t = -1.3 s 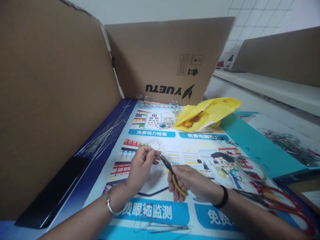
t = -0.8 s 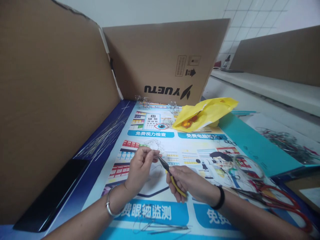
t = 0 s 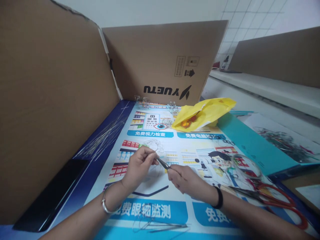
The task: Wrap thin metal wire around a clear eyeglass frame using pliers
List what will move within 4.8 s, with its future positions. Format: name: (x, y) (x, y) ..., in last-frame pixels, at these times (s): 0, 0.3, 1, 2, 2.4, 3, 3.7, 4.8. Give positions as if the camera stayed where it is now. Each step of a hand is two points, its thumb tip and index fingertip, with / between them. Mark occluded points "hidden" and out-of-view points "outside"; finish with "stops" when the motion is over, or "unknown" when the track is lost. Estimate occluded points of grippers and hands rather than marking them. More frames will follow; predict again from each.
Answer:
yellow-handled pliers: (166, 166) (167, 166) (169, 160) (168, 161) (168, 163) (169, 164) (171, 163) (172, 163)
right hand: (168, 170)/(173, 181) (168, 171)/(173, 178) (172, 164)/(177, 161) (172, 165)/(176, 161) (170, 167)/(176, 165) (169, 168)/(175, 166) (170, 167)/(175, 166) (171, 167)/(175, 170)

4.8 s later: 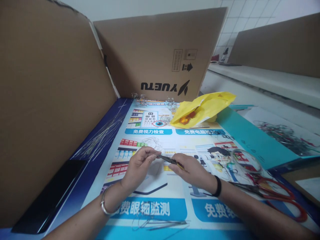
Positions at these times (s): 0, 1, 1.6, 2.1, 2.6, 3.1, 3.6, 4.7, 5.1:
yellow-handled pliers: (170, 161) (167, 162) (167, 163) (167, 164) (167, 169) (168, 164) (167, 164) (166, 163) (163, 167)
left hand: (155, 155)/(157, 153) (154, 155)/(154, 154) (154, 157)/(155, 155) (154, 158)/(156, 156) (154, 162)/(154, 159) (155, 154)/(151, 153) (156, 156)/(153, 155) (152, 151)/(155, 153) (152, 153)/(157, 153)
right hand: (170, 165)/(174, 168) (169, 165)/(174, 177) (169, 165)/(174, 177) (168, 170)/(175, 177) (168, 176)/(176, 180) (170, 167)/(177, 178) (168, 167)/(176, 179) (168, 165)/(172, 180) (166, 169)/(171, 183)

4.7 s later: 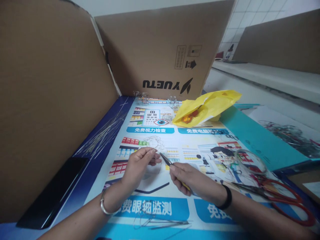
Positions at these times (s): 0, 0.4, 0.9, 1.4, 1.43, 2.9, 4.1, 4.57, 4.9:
yellow-handled pliers: (169, 163) (165, 167) (166, 165) (166, 165) (166, 165) (167, 166) (162, 139) (163, 141) (166, 139)
thin wire eyeglass frame: (158, 158) (156, 160) (157, 159) (158, 159) (158, 159) (158, 161) (155, 139) stops
left hand: (154, 150)/(157, 152) (155, 152)/(159, 153) (155, 153)/(160, 152) (155, 154)/(160, 153) (156, 154)/(160, 153) (155, 160)/(159, 158) (154, 133)/(153, 137) (155, 133)/(154, 138) (151, 136)/(152, 139)
right hand: (171, 165)/(175, 180) (168, 169)/(173, 183) (169, 167)/(172, 182) (169, 167)/(173, 182) (169, 166)/(173, 182) (168, 169)/(176, 180) (161, 140)/(167, 150) (162, 141)/(167, 151) (165, 142)/(175, 146)

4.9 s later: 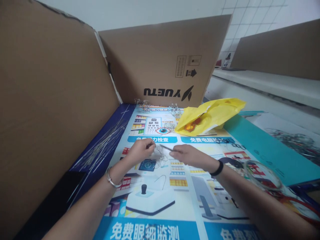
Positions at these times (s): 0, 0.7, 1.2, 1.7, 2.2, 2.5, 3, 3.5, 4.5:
yellow-handled pliers: (170, 150) (162, 131) (164, 137) (165, 137) (170, 135) (174, 132) (173, 133) (171, 136) (169, 137)
thin wire eyeglass frame: (157, 150) (159, 141) (157, 148) (157, 149) (159, 146) (159, 147) (158, 146) (159, 149) (156, 147)
left hand: (153, 147)/(154, 150) (158, 140)/(159, 139) (153, 150)/(152, 149) (150, 155)/(154, 149) (153, 144)/(156, 142) (154, 145)/(156, 143) (153, 144)/(155, 142) (153, 144)/(155, 145) (149, 145)/(153, 139)
right hand: (169, 154)/(179, 158) (161, 135)/(163, 137) (161, 140)/(162, 142) (162, 141)/(162, 141) (166, 138)/(168, 140) (169, 135)/(170, 137) (169, 136)/(170, 138) (167, 138)/(168, 140) (165, 139)/(166, 141)

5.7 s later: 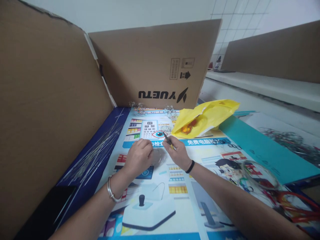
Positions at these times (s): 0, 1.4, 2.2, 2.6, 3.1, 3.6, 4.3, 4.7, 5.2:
yellow-handled pliers: (169, 141) (165, 145) (166, 145) (164, 144) (163, 146) (164, 147) (163, 149) stops
thin wire eyeglass frame: (157, 154) (158, 154) (159, 154) (158, 152) (152, 150) (152, 152) stops
right hand: (164, 143)/(165, 145) (162, 148)/(161, 146) (162, 147)/(161, 145) (160, 148)/(160, 147) (163, 148)/(161, 146) (171, 149)/(169, 147) (170, 151)/(168, 149) stops

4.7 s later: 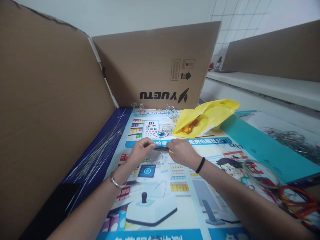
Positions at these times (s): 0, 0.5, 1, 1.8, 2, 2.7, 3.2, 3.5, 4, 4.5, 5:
right hand: (171, 151)/(170, 150) (171, 152)/(169, 151) (168, 154)/(169, 152) (166, 155)/(168, 154) stops

